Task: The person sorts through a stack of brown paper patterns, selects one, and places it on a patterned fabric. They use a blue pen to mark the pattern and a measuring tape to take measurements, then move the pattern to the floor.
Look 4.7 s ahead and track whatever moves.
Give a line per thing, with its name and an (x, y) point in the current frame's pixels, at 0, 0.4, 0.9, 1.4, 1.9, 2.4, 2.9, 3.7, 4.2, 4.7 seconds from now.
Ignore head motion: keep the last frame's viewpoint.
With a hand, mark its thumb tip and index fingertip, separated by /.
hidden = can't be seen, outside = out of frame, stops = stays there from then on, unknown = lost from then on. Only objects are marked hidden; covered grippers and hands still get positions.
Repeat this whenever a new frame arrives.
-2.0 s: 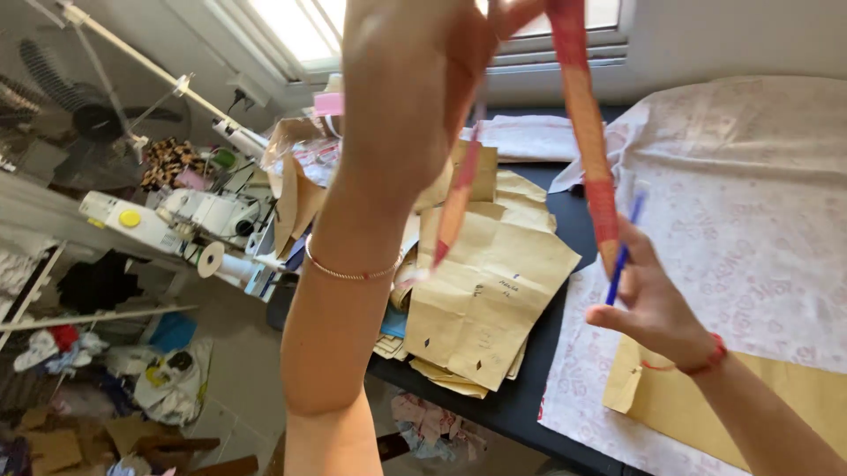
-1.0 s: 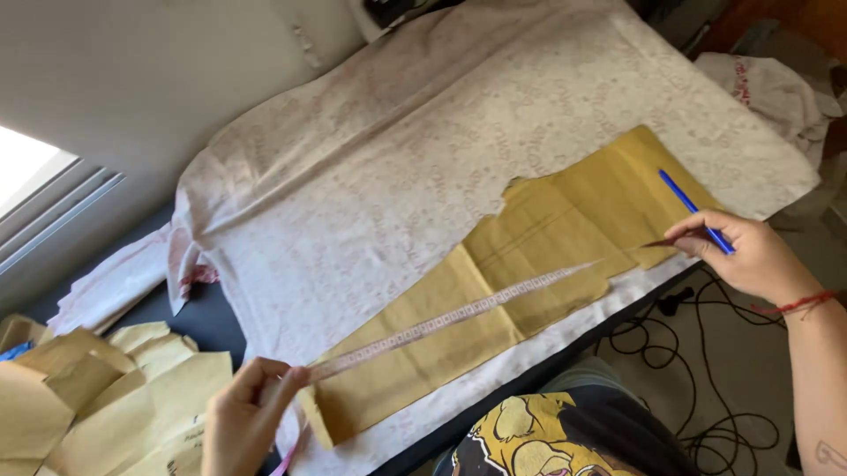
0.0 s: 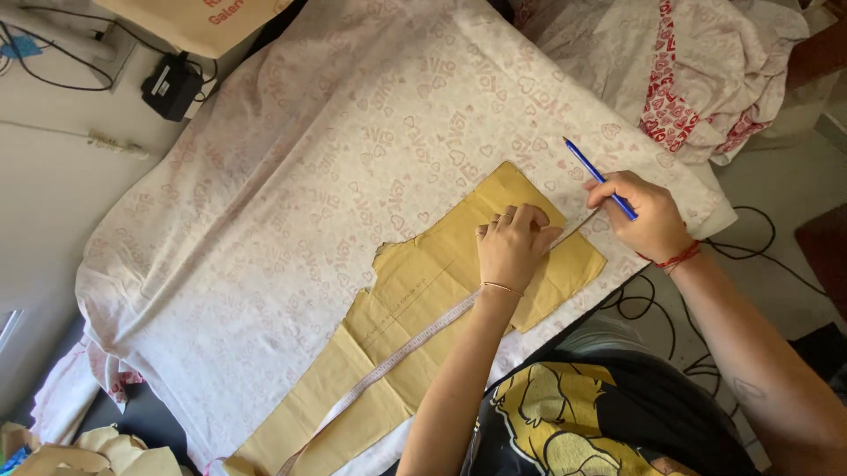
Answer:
blue pen: (600, 178) (628, 177) (646, 154) (667, 137) (668, 135) (652, 132) (642, 134) (662, 132) (654, 208) (656, 214)
left hand: (556, 231)/(538, 225) (560, 225)/(540, 230) (553, 228)/(543, 227) (558, 226)/(542, 229) (557, 226)/(542, 230) (529, 249)/(554, 233) (555, 234)/(553, 213) (564, 218)/(565, 206) (571, 219)/(599, 194) (565, 220)/(603, 194)
right hand: (595, 196)/(588, 202) (597, 206)/(604, 191) (606, 179)/(621, 167) (621, 163)/(640, 146) (627, 156)/(642, 147) (598, 181)/(628, 145) (588, 195)/(619, 146) (610, 181)/(640, 141) (628, 187)/(646, 188) (629, 192)/(623, 190)

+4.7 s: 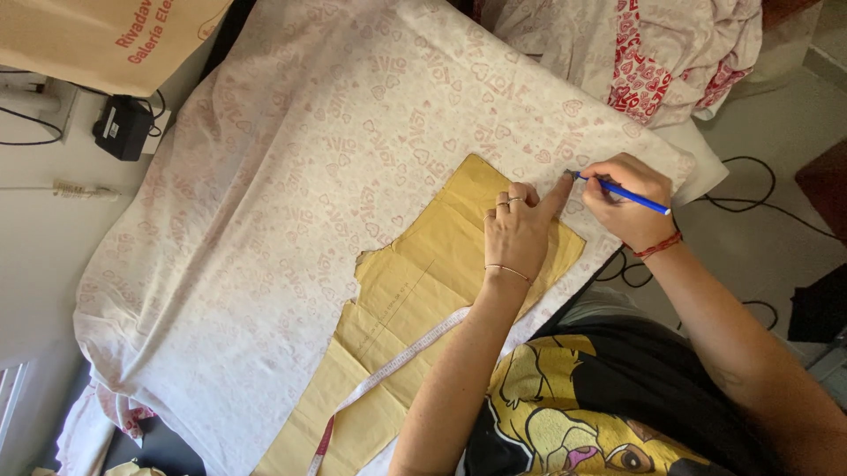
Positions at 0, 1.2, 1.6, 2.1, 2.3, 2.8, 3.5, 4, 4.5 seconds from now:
pink and white measuring tape: (384, 372) (396, 359) (396, 359) (393, 364) (390, 366) (390, 366) (390, 366) (344, 432) outside
blue pen: (622, 193) (634, 226) (647, 216) (608, 210) (661, 200) (550, 137) (691, 234) (538, 194) (538, 194)
brown paper trouser pattern with folded end: (394, 315) (415, 298) (419, 294) (417, 302) (417, 302) (417, 302) (417, 302) (417, 302) (426, 329)
left hand: (535, 208)/(568, 178) (561, 199)/(500, 147) (571, 195)/(507, 142) (581, 198)/(503, 145) (586, 189)/(502, 144) (596, 214)/(510, 136) (582, 214)/(507, 149) (442, 396)/(408, 371) outside
right hand: (593, 174)/(585, 173) (606, 216)/(623, 217) (619, 202)/(640, 204) (595, 202)/(611, 204) (621, 184)/(600, 185) (525, 137)/(522, 128) (657, 226)/(663, 218) (507, 242)/(506, 217) (384, 344)/(354, 313)

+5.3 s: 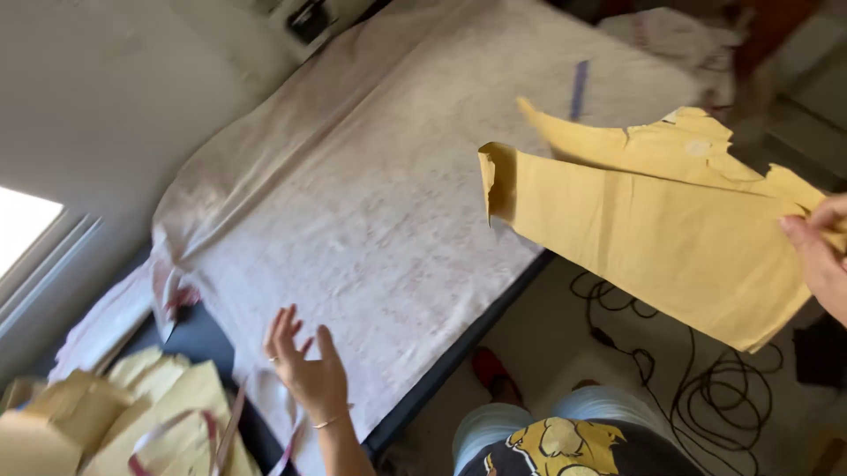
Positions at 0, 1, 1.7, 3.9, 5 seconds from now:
brown paper trouser pattern with folded end: (668, 225) outside outside hidden hidden
brown paper pattern with handwritten label: (165, 430) (165, 430) (165, 430) (165, 430) (129, 467)
left hand: (316, 334)/(290, 313) (841, 417)/outside (754, 407)/(757, 380) (293, 401)/(279, 394) (219, 469)/outside
right hand: (791, 220)/(822, 216) outside outside unknown

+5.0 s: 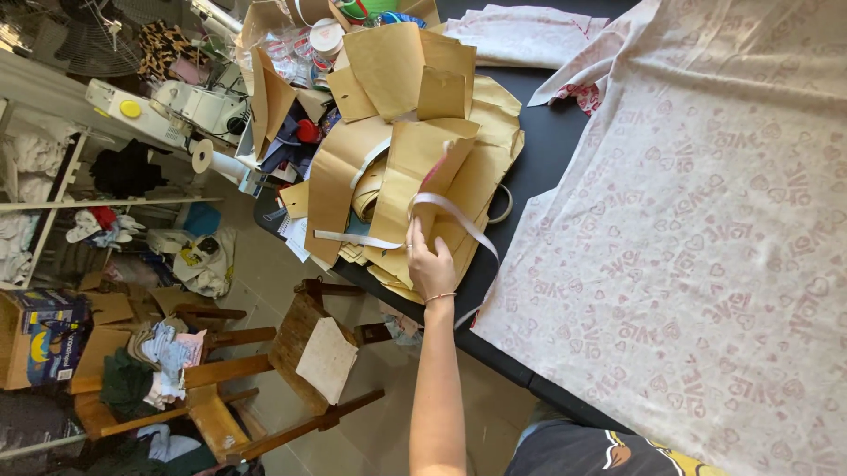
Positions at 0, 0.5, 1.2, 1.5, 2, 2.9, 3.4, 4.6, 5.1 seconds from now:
blue pen: hidden hidden (493, 210) (482, 185) (552, 236) hidden hidden outside outside
long brown paper trouser pattern with curved top: hidden hidden (463, 178) (466, 169) (512, 179) (700, 159) hidden outside outside
brown paper pattern with handwritten label: (421, 185) (429, 188) (385, 167) (382, 166) (388, 181) (412, 198) (412, 187) stops
left hand: (439, 243)/(419, 219) (468, 243)/(452, 230) (397, 224)/(401, 213) (391, 228)/(380, 195) (404, 234)/(408, 213) (443, 243)/(457, 242) (608, 303)/(622, 288) (574, 323)/(553, 316) (597, 189)/(587, 193)

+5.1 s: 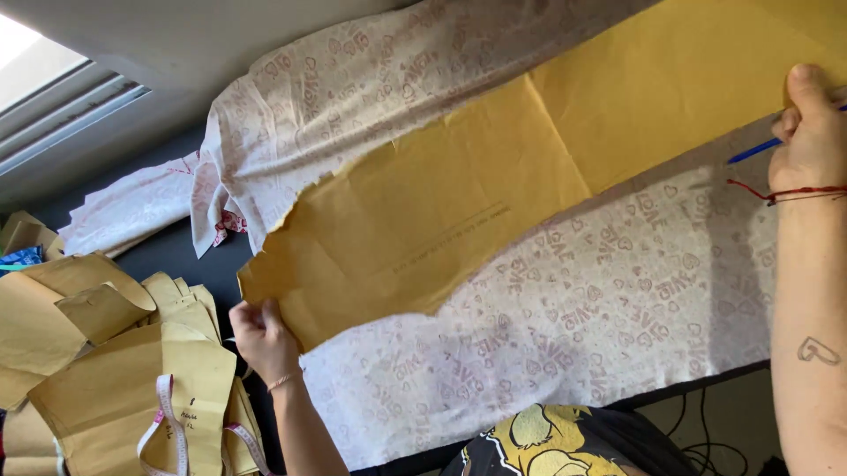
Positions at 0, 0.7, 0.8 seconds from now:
blue pen: (781, 141) (788, 160) (787, 158)
long brown paper trouser pattern with curved top: (529, 159) (542, 172) (541, 171)
left hand: (271, 300)/(266, 309) (308, 262)/(304, 252) (309, 263)/(304, 253)
right hand: (790, 79)/(808, 83) (751, 122)/(775, 124) (749, 122)/(771, 119)

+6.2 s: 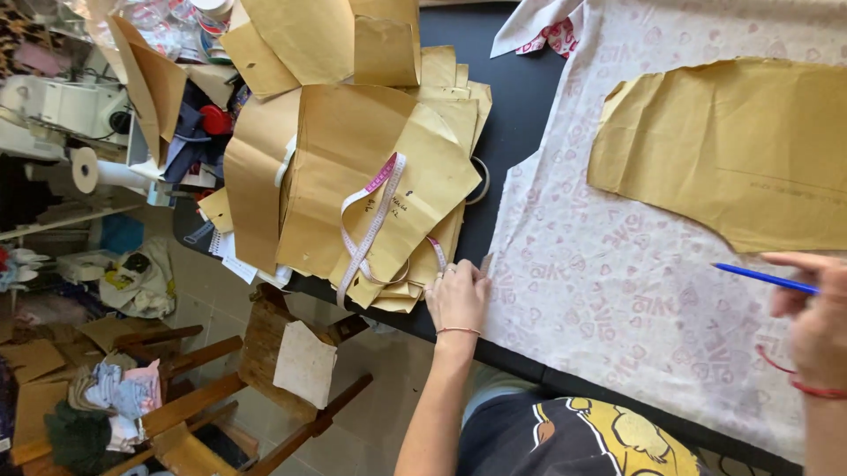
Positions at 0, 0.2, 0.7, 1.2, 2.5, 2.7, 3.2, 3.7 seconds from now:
pink and white measuring tape: (375, 218) (375, 218) (405, 216) (393, 216) (428, 110) (428, 110) (428, 110) (488, 238)
blue pen: (768, 278) (608, 264) (552, 232) (590, 240) (622, 233) (586, 224) (536, 272) (620, 124)
left hand: (490, 281)/(475, 281) (491, 267)/(472, 262) (450, 229)/(452, 220) (272, 172)/(268, 190) (339, 275)/(374, 263) (350, 271)/(374, 263) (368, 245)/(373, 247) (539, 135)/(542, 131)
right hand: (792, 264)/(731, 258) (595, 272)/(590, 252) (520, 269)/(527, 227) (552, 281)/(556, 250) (580, 266)/(592, 247) (545, 263)/(556, 228) (515, 291)/(515, 270) (592, 152)/(593, 123)

